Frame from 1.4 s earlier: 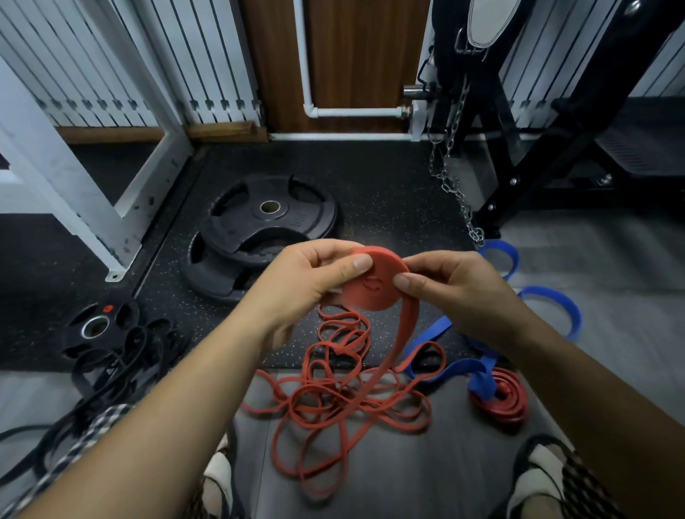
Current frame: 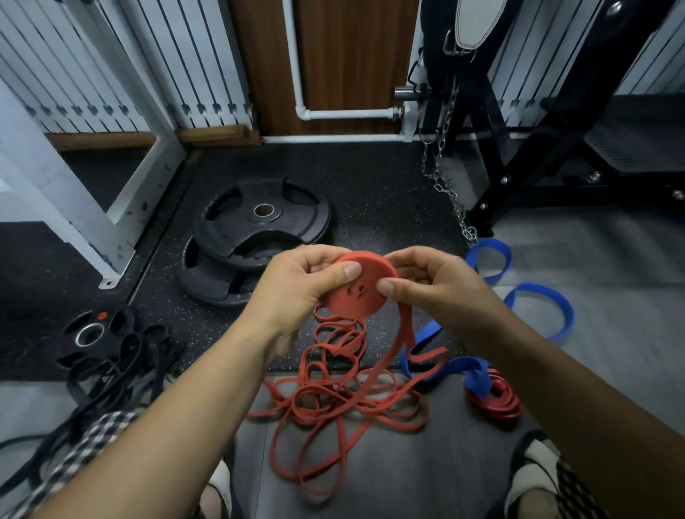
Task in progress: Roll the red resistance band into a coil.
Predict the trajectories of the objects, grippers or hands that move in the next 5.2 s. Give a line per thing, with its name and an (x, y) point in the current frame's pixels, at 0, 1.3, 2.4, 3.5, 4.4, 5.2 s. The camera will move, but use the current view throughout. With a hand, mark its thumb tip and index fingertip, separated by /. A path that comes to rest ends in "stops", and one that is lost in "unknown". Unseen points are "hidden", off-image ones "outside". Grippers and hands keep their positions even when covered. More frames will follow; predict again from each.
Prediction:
red resistance band: (359, 286) (349, 277) (340, 258) (348, 269) (347, 295) (336, 284)
left hand: (361, 269)/(365, 259) (353, 253)/(361, 246) (318, 226)/(329, 224) (336, 238)/(342, 234) (362, 269)/(365, 265) (349, 258)/(345, 243)
right hand: (374, 287)/(371, 271) (370, 279)/(366, 264) (364, 275)/(356, 255) (368, 277)/(361, 268) (362, 291)/(356, 284) (355, 281)/(349, 275)

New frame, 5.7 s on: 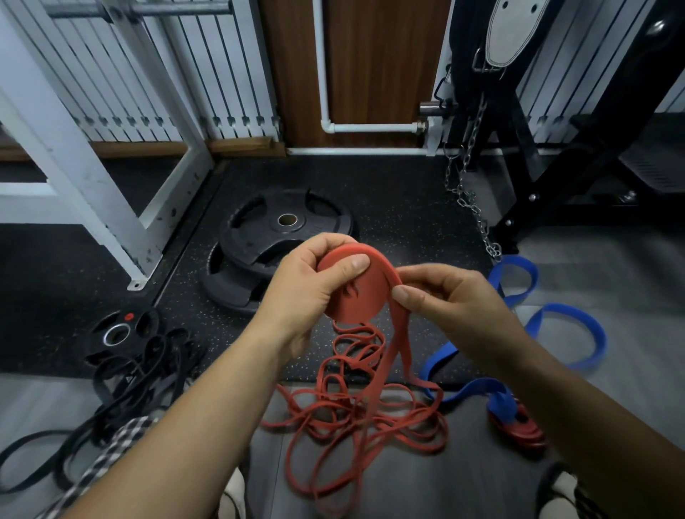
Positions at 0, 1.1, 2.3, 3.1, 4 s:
red resistance band: (356, 285) (368, 301) (368, 296) (363, 300) (370, 316)
left hand: (368, 257)/(365, 248) (381, 275)/(376, 266) (371, 260)/(362, 264) (377, 257)/(378, 259) (398, 282)/(392, 281)
right hand: (390, 292)/(381, 276) (388, 290)/(376, 285) (394, 284)/(385, 278) (401, 292)/(384, 289) (396, 314)/(389, 308)

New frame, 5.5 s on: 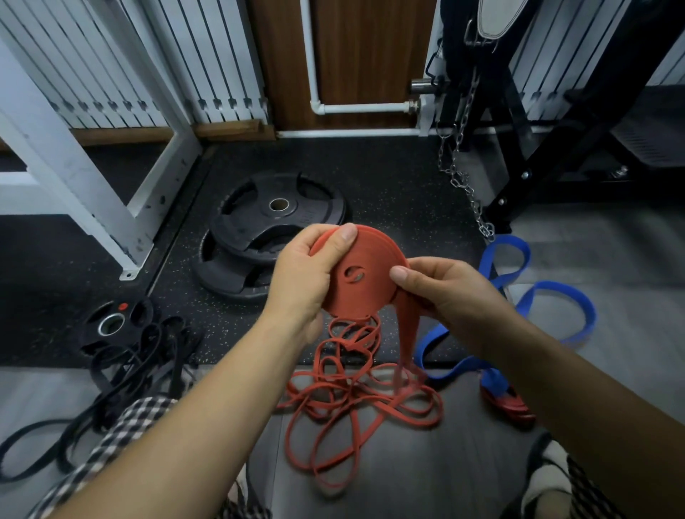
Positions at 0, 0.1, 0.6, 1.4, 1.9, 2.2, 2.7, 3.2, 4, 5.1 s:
red resistance band: (359, 273) (359, 272) (367, 304) (374, 306) (370, 292) (364, 314) (361, 281) (352, 293) (269, 246) (265, 254)
left hand: (355, 223)/(357, 233) (353, 223)/(354, 233) (396, 269)/(388, 265) (399, 261)/(392, 269) (382, 238)/(380, 238) (399, 264)/(397, 268) (362, 225)/(368, 231) (362, 237)/(372, 236) (255, 189)/(261, 187) (257, 198)/(260, 197)
right hand: (386, 273)/(377, 278) (386, 267)/(375, 270) (389, 282)/(379, 278) (395, 276)/(381, 281) (399, 274)/(389, 279) (392, 293)/(385, 298) (393, 273)/(385, 276) (395, 282)/(381, 283) (440, 315)/(436, 307) (453, 299)/(449, 304)

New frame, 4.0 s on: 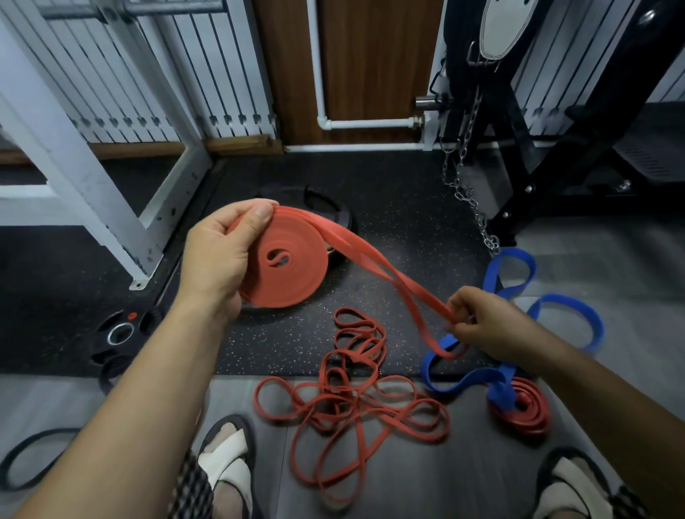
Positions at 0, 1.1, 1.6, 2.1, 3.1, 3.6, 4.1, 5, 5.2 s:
red resistance band: (280, 258) (277, 265) (330, 288) (344, 308) (371, 269) (385, 301) (365, 283) (368, 275) (368, 276)
left hand: (269, 203)/(275, 202) (270, 212)/(274, 211) (338, 241)/(344, 233) (366, 266)/(376, 255) (339, 220)/(348, 217) (378, 245)/(368, 262) (356, 230)/(362, 241) (351, 222)/(359, 237) (350, 223)/(360, 237)
right hand: (447, 327)/(443, 318) (460, 311)/(455, 315) (435, 329)/(425, 323) (381, 293)/(370, 275) (405, 273)/(381, 277) (415, 278)/(401, 291) (409, 271)/(391, 295) (416, 263)/(398, 285) (415, 264)/(396, 282)

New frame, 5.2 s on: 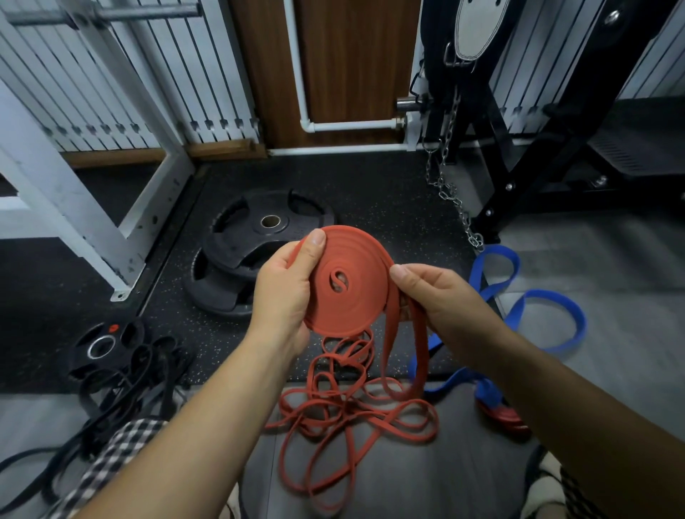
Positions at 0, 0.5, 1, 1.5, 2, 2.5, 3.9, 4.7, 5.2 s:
red resistance band: (341, 281) (343, 283) (354, 284) (348, 337) (347, 300) (350, 309) (309, 305) (327, 326) (334, 320)
left hand: (322, 228)/(332, 243) (317, 232)/(330, 248) (328, 233)/(343, 247) (373, 281)/(368, 293) (332, 240)/(337, 261) (336, 250)/(357, 251) (305, 250)/(313, 254) (346, 272)/(350, 272) (349, 265)/(353, 264)
right hand: (388, 268)/(370, 287) (383, 271)/(364, 293) (387, 278)/(371, 282) (375, 306)/(360, 309) (389, 275)/(373, 285) (387, 289)/(375, 295) (422, 260)/(410, 260) (380, 278)/(364, 268) (371, 285)/(363, 288)

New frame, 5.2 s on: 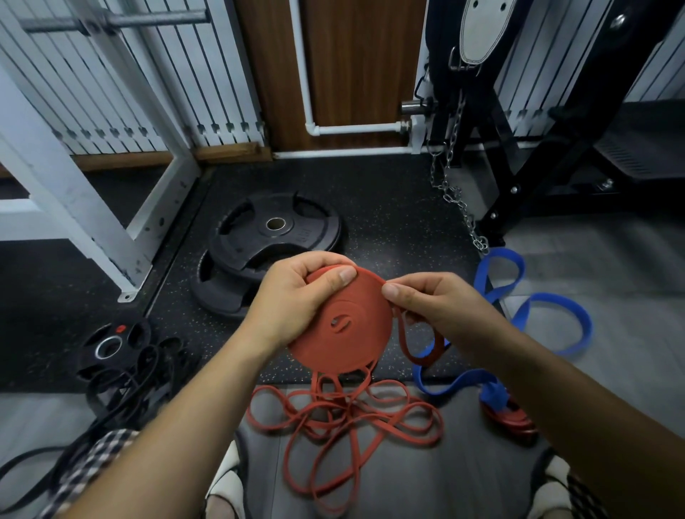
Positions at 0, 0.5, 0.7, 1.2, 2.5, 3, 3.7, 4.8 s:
red resistance band: (340, 322) (362, 286) (371, 283) (368, 276) (452, 360) (471, 442) (474, 438) (451, 420)
blue resistance band: (519, 319) (519, 319) (519, 319) (519, 319) (519, 319) (519, 319) (519, 319) (494, 337)
left hand: (356, 267)/(359, 266) (336, 239)/(346, 241) (342, 236)/(354, 240) (337, 232)/(348, 236) (423, 334)/(432, 338) (442, 421)/(456, 425) (439, 403)/(438, 382) (449, 436)/(438, 399)
right hand: (377, 287)/(369, 290) (405, 260)/(376, 257) (416, 258)/(397, 246) (415, 265)/(409, 246) (472, 377)/(470, 359) (484, 461)/(479, 442) (491, 450)/(500, 436) (458, 423)/(472, 411)

